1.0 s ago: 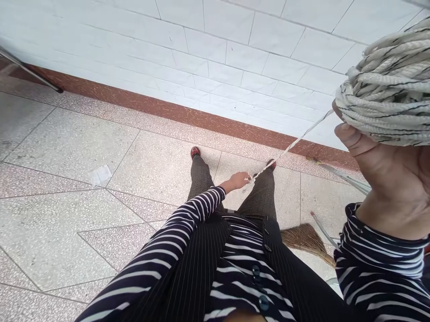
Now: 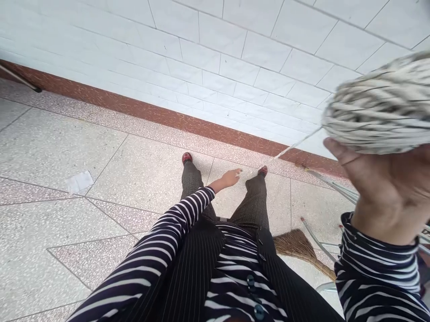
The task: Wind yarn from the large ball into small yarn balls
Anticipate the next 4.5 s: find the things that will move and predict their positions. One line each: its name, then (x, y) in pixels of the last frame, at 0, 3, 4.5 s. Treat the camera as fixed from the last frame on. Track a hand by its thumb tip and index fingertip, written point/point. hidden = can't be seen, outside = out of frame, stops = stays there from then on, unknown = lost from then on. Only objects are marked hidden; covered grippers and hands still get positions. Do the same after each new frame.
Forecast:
large white yarn ball: (383, 106) (423, 55) outside
left hand: (243, 175)/(247, 168) (225, 168)/(231, 163) (230, 166)/(230, 163)
right hand: (390, 126)/outside (415, 88)/outside outside

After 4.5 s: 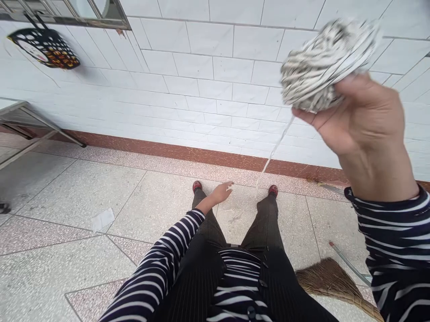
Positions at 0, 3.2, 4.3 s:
large white yarn ball: (326, 65) hidden (321, 145)
left hand: (236, 188)/(235, 185) (226, 184)/(227, 184) (228, 169)/(235, 169)

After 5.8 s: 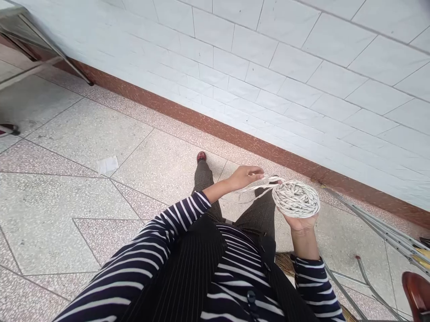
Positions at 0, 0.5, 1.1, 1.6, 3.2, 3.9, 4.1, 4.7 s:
large white yarn ball: (296, 199) (295, 204) (296, 202) (297, 186) outside (403, 182) (378, 180) (287, 172)
left hand: (263, 177)/(264, 177) (264, 173)/(261, 177) (239, 154)/(237, 157) (225, 156)/(226, 152) (250, 121)/(252, 131) outside outside (273, 183)/(273, 180)
right hand: (314, 194)/(293, 182) (309, 201)/(295, 189) (305, 208)/(299, 193) (303, 192)/(302, 174) outside (411, 193)/(424, 171) (390, 188)/(392, 167) (292, 180)/(294, 168)

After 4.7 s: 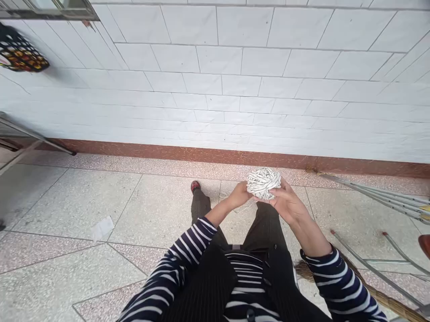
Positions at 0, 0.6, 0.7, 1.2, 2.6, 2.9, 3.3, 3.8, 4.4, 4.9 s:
large white yarn ball: (263, 182) (277, 186) (281, 186) (270, 189) (259, 206) (251, 233) (269, 186) (249, 227) (267, 189) (243, 224)
left hand: (261, 194)/(262, 190) (244, 208)/(243, 218) (240, 212)/(238, 221) (235, 215)/(228, 228) (236, 207)/(242, 212) (234, 191)/(239, 192) (242, 221)/(246, 225) (236, 205)/(235, 211) (230, 219)/(232, 225) (240, 203)/(236, 210)
right hand: (268, 189)/(269, 176) (279, 189)/(280, 183) (285, 188)/(285, 182) (264, 191)/(275, 182) (257, 215)/(261, 199) (258, 244)/(252, 220) (262, 196)/(272, 179) (257, 237)/(247, 213) (263, 197)/(271, 181) (250, 232)/(244, 211)

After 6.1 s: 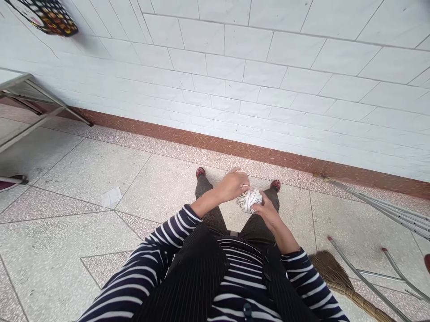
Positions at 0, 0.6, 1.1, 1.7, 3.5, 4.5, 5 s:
large white yarn ball: (250, 199) (259, 194) (266, 199) (260, 196) hidden (241, 165) (241, 165)
small white yarn bundle: hidden hidden hidden hidden (228, 188) (226, 195) (225, 198)
left hand: (251, 188)/(247, 192) (234, 185)/(235, 193) (202, 169)/(205, 173) (250, 192)/(251, 191) (235, 189)/(240, 197) unknown
right hand: (251, 204)/(252, 190) (261, 197)/(262, 189) (273, 206)/(269, 190) (259, 205)/(266, 186) unknown

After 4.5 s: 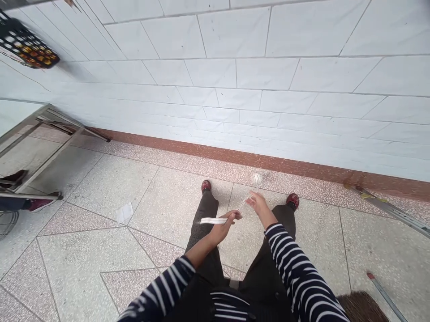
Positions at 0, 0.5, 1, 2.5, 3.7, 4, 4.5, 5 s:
small white yarn bundle: (225, 239) (226, 236) (234, 258) (250, 266) (251, 268) (243, 267) (254, 268) (246, 270)
right hand: (253, 191)/(251, 191) (256, 221)/(255, 220) unknown

